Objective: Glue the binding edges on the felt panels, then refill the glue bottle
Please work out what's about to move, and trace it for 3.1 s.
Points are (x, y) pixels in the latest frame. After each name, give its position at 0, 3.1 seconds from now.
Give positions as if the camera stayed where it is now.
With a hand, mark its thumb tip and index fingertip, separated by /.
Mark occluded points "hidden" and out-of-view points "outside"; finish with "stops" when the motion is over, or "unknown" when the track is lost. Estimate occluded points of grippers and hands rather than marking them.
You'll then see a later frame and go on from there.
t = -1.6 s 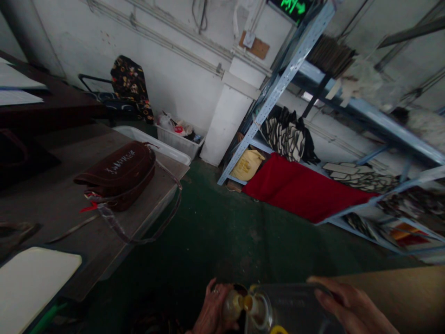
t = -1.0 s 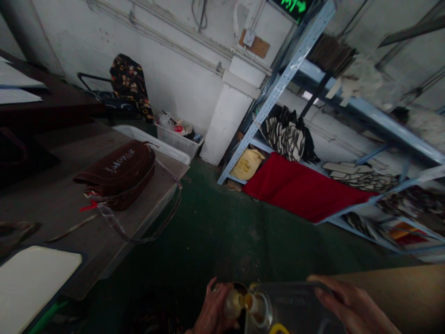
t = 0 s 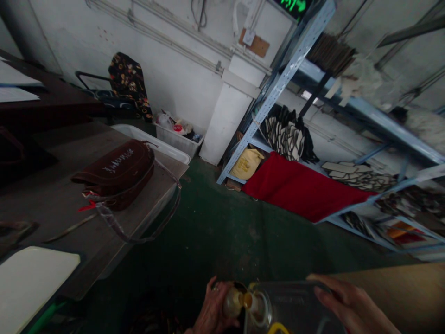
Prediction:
metal glue can: (295, 308) (357, 330)
small translucent glue bottle: (234, 302) (266, 312)
left hand: (242, 333)/(235, 287) outside/(270, 295)
right hand: (315, 286)/(304, 280) (392, 313)/(363, 295)

